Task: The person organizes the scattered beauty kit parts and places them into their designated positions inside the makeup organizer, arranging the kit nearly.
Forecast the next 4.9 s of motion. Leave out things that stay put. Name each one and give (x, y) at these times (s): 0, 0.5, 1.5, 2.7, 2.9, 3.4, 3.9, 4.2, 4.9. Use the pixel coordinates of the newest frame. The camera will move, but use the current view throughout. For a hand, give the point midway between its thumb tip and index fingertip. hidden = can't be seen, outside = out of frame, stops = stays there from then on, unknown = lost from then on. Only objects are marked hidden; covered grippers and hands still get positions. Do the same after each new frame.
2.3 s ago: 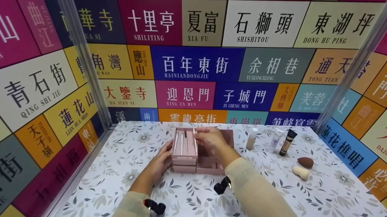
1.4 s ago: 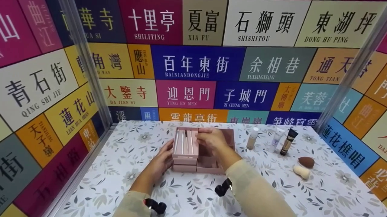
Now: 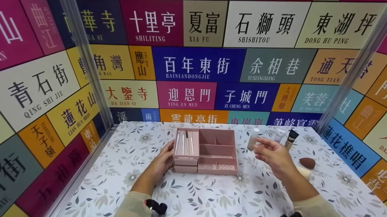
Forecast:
cream makeup sponge: (305, 173) (305, 173) (305, 173) (299, 170) (293, 164) (278, 160) (254, 160) (239, 159) (212, 153)
right hand: (258, 140) (285, 147) (314, 157) (302, 164) (296, 159) (282, 154) (261, 156) (246, 154) (219, 149)

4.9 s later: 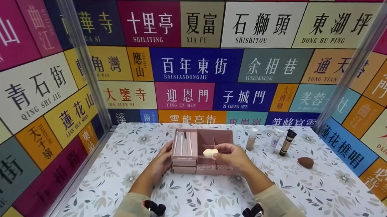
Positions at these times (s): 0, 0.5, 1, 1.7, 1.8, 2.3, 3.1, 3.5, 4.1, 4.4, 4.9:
cream makeup sponge: (210, 154) (209, 156) (207, 162) (206, 164) stops
right hand: (217, 149) (215, 152) (213, 158) (212, 161) (212, 160) (214, 158) (254, 147) (278, 143) (301, 146) (310, 149) (315, 155)

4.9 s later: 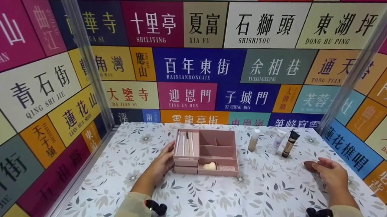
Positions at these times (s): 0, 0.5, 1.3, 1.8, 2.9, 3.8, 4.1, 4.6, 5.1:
brown makeup sponge: (310, 165) (307, 165) (288, 158) (266, 153) (233, 149) (229, 160) (226, 164) (229, 166) (229, 166)
right hand: (318, 157) (314, 159) (291, 152) (272, 147) (239, 145) (233, 156) (231, 161) (231, 161) (243, 148)

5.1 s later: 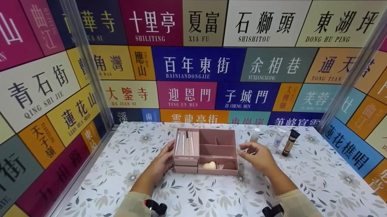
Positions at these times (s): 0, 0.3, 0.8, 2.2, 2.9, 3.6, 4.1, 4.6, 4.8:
black and tan cosmetic tube: (290, 143) (290, 143) (290, 143) (293, 144) (274, 141) (237, 130) (213, 128) (206, 133) (203, 135)
right hand: (243, 147) (259, 139) (293, 134) (301, 130) (284, 126) (245, 115) (220, 115) (210, 123) (208, 126)

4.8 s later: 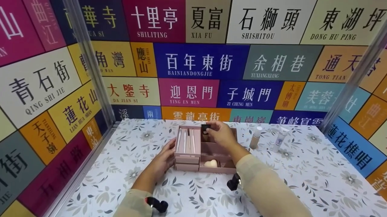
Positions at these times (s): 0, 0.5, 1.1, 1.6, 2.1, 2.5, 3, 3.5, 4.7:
white and lilac cosmetic tube: (281, 137) (281, 137) (281, 137) (281, 137) (281, 137) (281, 137) (281, 137) (281, 140) (273, 139)
right hand: (210, 124) (210, 123) (234, 123) (262, 130) (277, 126) (290, 122) (291, 124) (289, 126) (277, 129)

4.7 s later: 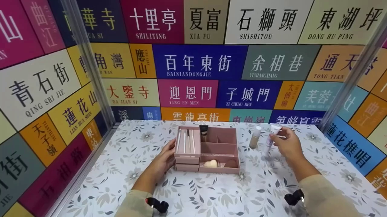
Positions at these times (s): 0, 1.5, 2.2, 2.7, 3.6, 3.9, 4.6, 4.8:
white and lilac cosmetic tube: (272, 138) (219, 123) (213, 132) stops
right hand: (276, 128) (226, 113) (217, 125) (217, 127) (242, 130) (253, 134) (265, 133) (265, 131)

